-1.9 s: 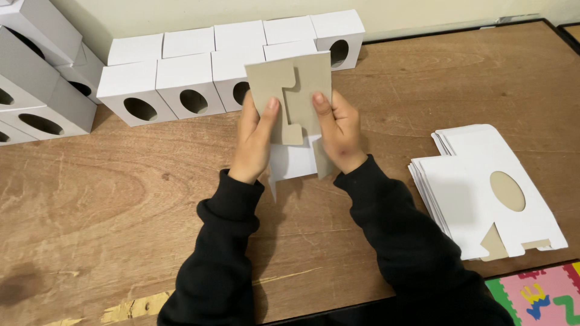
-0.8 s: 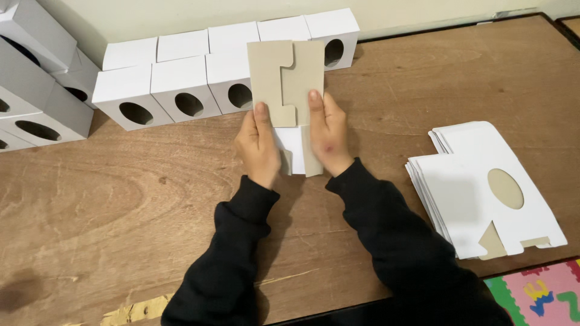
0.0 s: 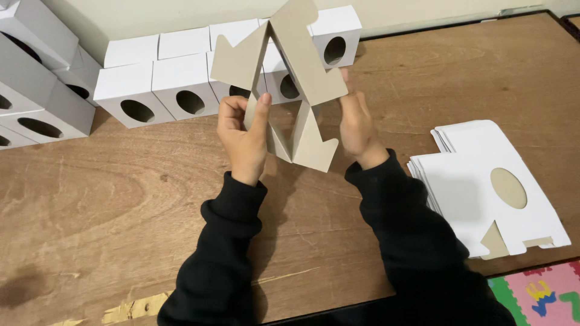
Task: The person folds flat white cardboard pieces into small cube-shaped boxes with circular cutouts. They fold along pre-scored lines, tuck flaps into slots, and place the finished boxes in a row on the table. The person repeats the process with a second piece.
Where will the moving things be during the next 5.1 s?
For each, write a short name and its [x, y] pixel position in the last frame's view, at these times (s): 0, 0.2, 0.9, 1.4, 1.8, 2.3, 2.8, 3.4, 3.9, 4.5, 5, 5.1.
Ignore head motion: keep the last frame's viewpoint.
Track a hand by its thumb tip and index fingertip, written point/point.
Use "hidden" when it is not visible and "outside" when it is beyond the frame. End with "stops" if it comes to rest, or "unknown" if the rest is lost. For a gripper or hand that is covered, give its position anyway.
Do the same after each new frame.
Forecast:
white cardboard box with round cutout: [283, 95] [286, 89] [302, 144] [291, 166] [297, 150] [289, 137] [306, 129] [292, 126] [297, 128] [298, 134] [299, 132] [302, 131]
left hand: [266, 95]/[251, 107] [264, 94]/[248, 109] [236, 113]/[240, 92] [281, 155]/[286, 130] [276, 118]/[281, 120] [266, 118]/[272, 123] [266, 121]/[270, 111] [264, 135]/[258, 92] [272, 144]/[268, 90] [262, 130]/[287, 102] [280, 123]/[284, 107] [281, 116]/[280, 124]
right hand: [335, 79]/[310, 63] [320, 89]/[320, 54] [339, 102]/[318, 95] [326, 142]/[300, 131] [310, 114]/[308, 116] [307, 109]/[311, 116] [302, 115]/[336, 39] [312, 100]/[299, 87] [329, 99]/[307, 97] [315, 105]/[320, 101] [309, 104]/[321, 121] [309, 102]/[321, 121]

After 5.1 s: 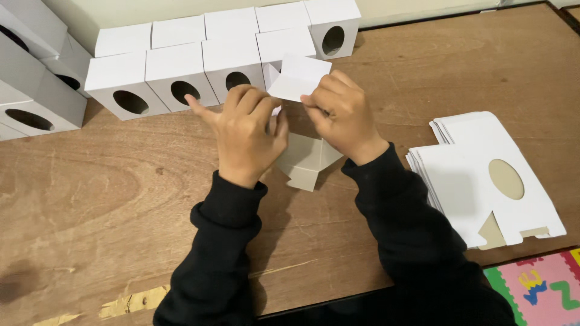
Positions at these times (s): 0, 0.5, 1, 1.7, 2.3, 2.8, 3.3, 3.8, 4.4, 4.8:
white cardboard box with round cutout: [299, 122] [290, 119] [290, 103] [297, 116] [290, 111] [291, 114] [294, 113] [292, 100] [309, 107] [302, 110]
left hand: [277, 107]/[277, 116] [258, 94]/[270, 102] [251, 89]/[248, 102] [253, 97]/[236, 58] [239, 82]/[190, 57] [264, 81]/[272, 110] [260, 86]/[263, 115] [244, 88]/[244, 95] [266, 119]/[263, 60] [251, 108]/[263, 74]
right hand: [306, 93]/[319, 112] [300, 96]/[300, 106] [307, 98]/[347, 47] [354, 87]/[325, 83] [327, 88]/[329, 83] [305, 94]/[299, 104] [307, 83]/[302, 91] [309, 86]/[319, 67] [312, 91]/[318, 83] [327, 101]/[314, 84]

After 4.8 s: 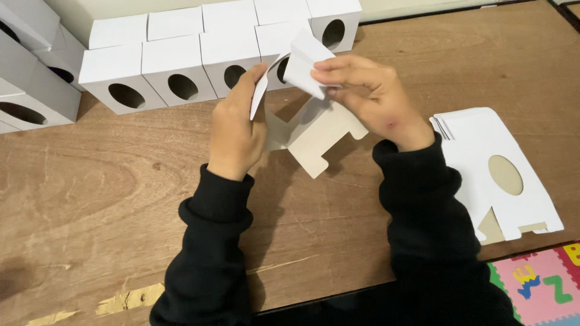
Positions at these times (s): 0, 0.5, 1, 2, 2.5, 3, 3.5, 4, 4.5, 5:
white cardboard box with round cutout: [304, 104] [302, 111] [301, 103] [287, 81] [290, 110] [306, 113] [301, 108] [290, 113] [290, 96] [299, 93]
left hand: [251, 101]/[264, 66] [276, 87]/[285, 80] [277, 86]/[284, 108] [250, 90]/[258, 99] [260, 101]/[237, 66] [263, 115]/[274, 82] [259, 131]/[275, 104] [247, 109]/[257, 132] [254, 113]/[255, 100] [283, 109]/[261, 75]
right hand: [329, 95]/[316, 77] [332, 79]/[333, 79] [301, 95]/[306, 103] [352, 76]/[323, 47] [343, 86]/[294, 74] [340, 79]/[328, 87] [322, 92]/[320, 91] [313, 85]/[334, 109] [326, 89]/[334, 68] [334, 68]/[328, 70]

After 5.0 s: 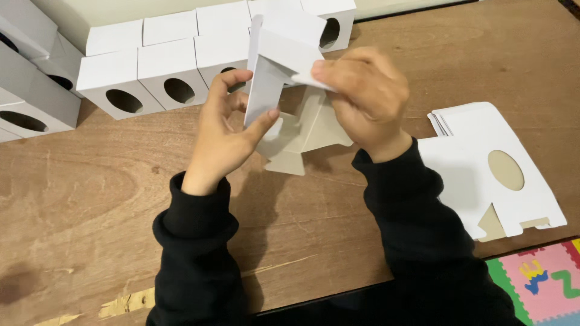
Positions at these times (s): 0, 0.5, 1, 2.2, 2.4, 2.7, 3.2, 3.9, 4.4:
white cardboard box with round cutout: [290, 95] [272, 107] [270, 110] [289, 94] [292, 91] [297, 99] [266, 91] [276, 76] [275, 78]
left hand: [275, 112]/[253, 78] [244, 86]/[223, 81] [240, 85]/[227, 80] [263, 105]/[255, 78] [273, 108]/[268, 82] [285, 117]/[285, 93] [248, 87]/[226, 66] [282, 121]/[252, 55] [279, 127]/[254, 62]
right hand: [323, 70]/[317, 71] [290, 101]/[276, 106] [290, 103]/[286, 116] [316, 80]/[316, 81] [317, 74]/[315, 76] [307, 82]/[311, 86] [304, 116]/[299, 118] [308, 95]/[288, 94] [285, 122]/[280, 93]

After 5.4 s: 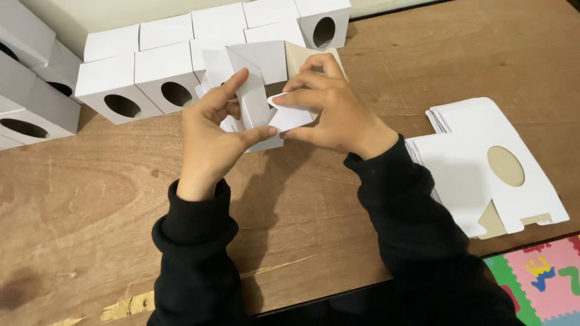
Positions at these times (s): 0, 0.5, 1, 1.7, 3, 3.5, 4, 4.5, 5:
white cardboard box with round cutout: [267, 91] [258, 89] [257, 82] [257, 76] [273, 88] [266, 86] [275, 89] [283, 92] [283, 93]
left hand: [276, 131]/[245, 71] [264, 122]/[230, 64] [249, 116]/[224, 59] [258, 111]/[217, 57] [254, 86]/[245, 65] [242, 85]/[238, 64] [261, 94]/[246, 68] [276, 101]/[248, 70] [275, 99]/[247, 70]
right hand: [283, 136]/[272, 105] [287, 118]/[285, 98] [278, 114]/[282, 112] [274, 119]/[283, 79] [287, 97]/[301, 82] [284, 102]/[287, 85] [291, 107]/[294, 75] [296, 111]/[305, 83] [294, 111]/[299, 79]

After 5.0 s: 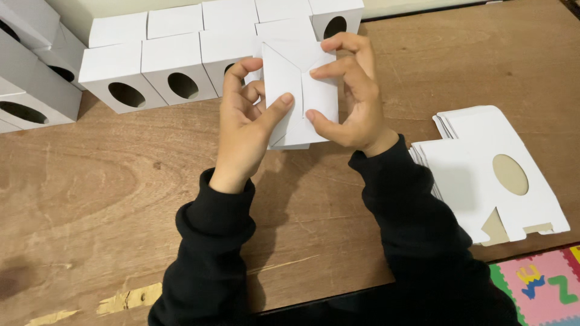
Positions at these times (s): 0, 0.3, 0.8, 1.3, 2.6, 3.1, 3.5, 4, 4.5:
white cardboard box with round cutout: [297, 91] [294, 85] [300, 91] [283, 88] [311, 47] [286, 82] [304, 86] [295, 92] [287, 94]
left hand: [289, 96]/[262, 65] [286, 94]/[254, 62] [302, 106]/[261, 65] [287, 98]/[238, 59] [274, 93]/[267, 76] [286, 127]/[259, 81] [287, 131]/[276, 55] [294, 131]/[280, 75] [275, 130]/[257, 64]
right hand: [307, 110]/[315, 77] [305, 107]/[313, 73] [336, 59]/[345, 90] [323, 69]/[329, 92] [328, 71]/outside [344, 63]/[331, 43] [364, 52]/[359, 38] [330, 63]/[330, 42] [318, 81]/[326, 68]

